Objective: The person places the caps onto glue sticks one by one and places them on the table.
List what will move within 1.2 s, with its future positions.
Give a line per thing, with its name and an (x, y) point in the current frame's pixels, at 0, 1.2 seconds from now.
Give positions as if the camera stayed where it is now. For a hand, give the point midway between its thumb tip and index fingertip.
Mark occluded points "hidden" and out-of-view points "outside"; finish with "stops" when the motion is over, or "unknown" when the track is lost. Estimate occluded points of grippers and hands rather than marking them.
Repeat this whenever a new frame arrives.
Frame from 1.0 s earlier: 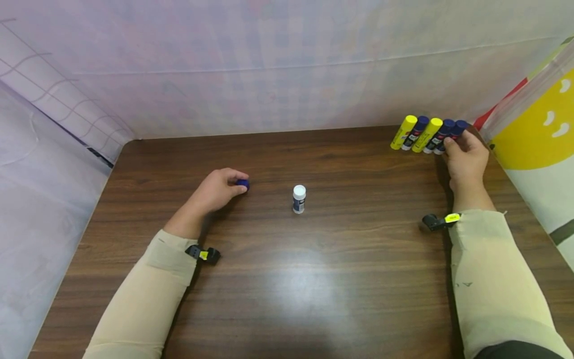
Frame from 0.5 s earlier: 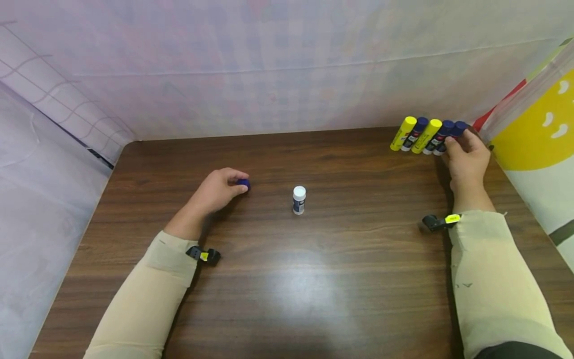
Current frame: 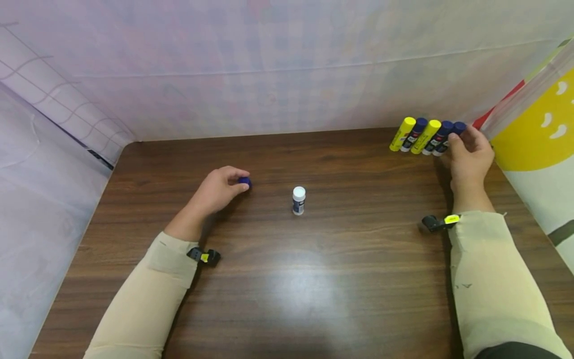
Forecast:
right hand: (461, 130) (469, 118)

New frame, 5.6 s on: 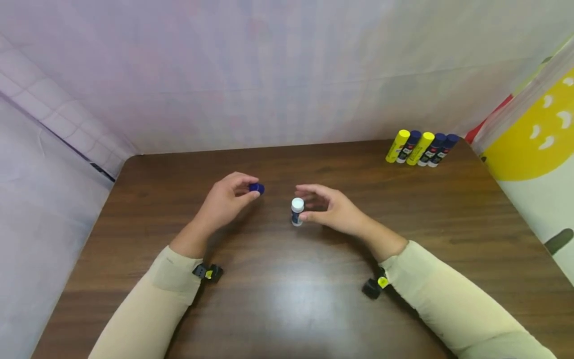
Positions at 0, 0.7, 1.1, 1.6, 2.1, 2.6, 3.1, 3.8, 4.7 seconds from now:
dark blue glue stick cap: (257, 188) (258, 191) (259, 191) (261, 192) (262, 193) (262, 192) (264, 192) (266, 190) (269, 192)
left hand: (268, 188) (270, 189) (271, 190) (272, 191) (273, 191) (274, 191) (275, 192) stops
right hand: (306, 202) (301, 208) (300, 211) (299, 214) (299, 214) (299, 213) (302, 210) stops

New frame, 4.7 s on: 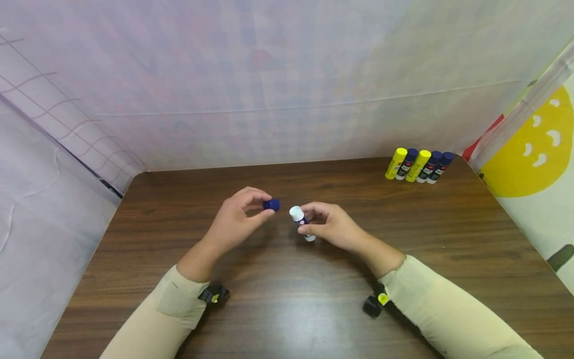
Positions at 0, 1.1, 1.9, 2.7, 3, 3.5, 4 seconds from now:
dark blue glue stick cap: (272, 205) (279, 208) (283, 213) (283, 216) (284, 217) (285, 218) (286, 221)
left hand: (282, 206) (288, 210) (291, 215) (293, 216) (293, 216) stops

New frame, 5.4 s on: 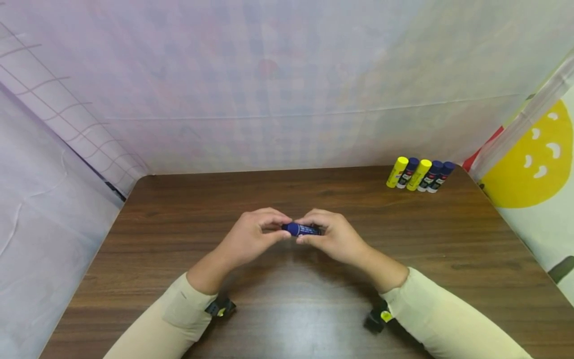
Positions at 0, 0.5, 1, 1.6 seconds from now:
dark blue glue stick cap: (291, 228) (294, 226) (302, 221) (347, 192)
dark blue and white glue stick: (306, 230) (309, 228) (317, 225) (358, 202)
left hand: (300, 227) (303, 226) (313, 220) (322, 215)
right hand: (302, 232) (304, 229) (314, 226) (355, 200)

